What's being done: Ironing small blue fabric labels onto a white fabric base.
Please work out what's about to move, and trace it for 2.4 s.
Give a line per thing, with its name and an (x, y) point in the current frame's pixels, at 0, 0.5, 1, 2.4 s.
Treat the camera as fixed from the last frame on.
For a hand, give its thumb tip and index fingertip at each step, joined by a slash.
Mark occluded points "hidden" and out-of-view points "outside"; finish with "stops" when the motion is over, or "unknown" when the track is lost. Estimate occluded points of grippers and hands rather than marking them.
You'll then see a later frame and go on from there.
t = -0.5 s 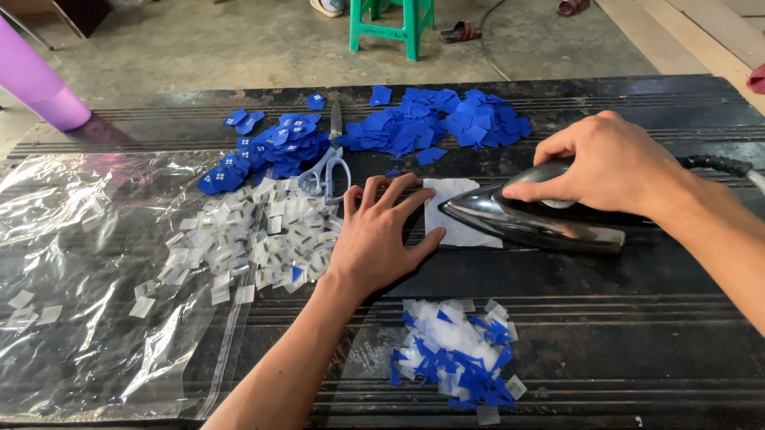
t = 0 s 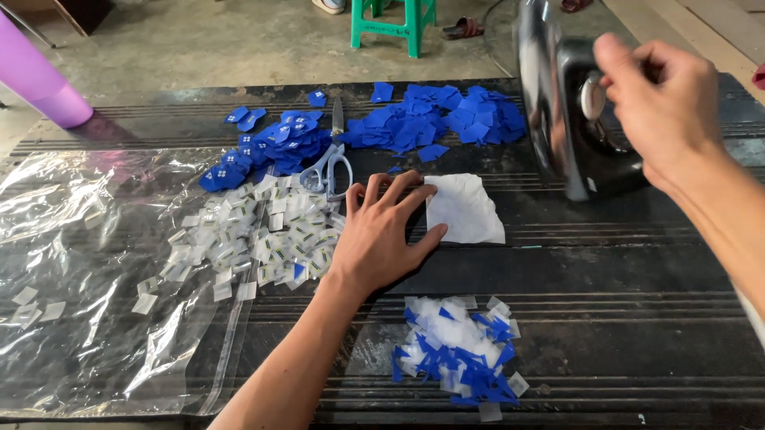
white fabric square: (464, 209) (464, 209) (462, 204) (454, 170)
left hand: (443, 228)/(434, 191) (443, 224)/(430, 190) (455, 243)/(454, 220) (432, 179)/(435, 171)
right hand: (600, 43)/(606, 82) (651, 59)/(631, 86) (675, 115)/(669, 124) (457, 216)/(457, 217)

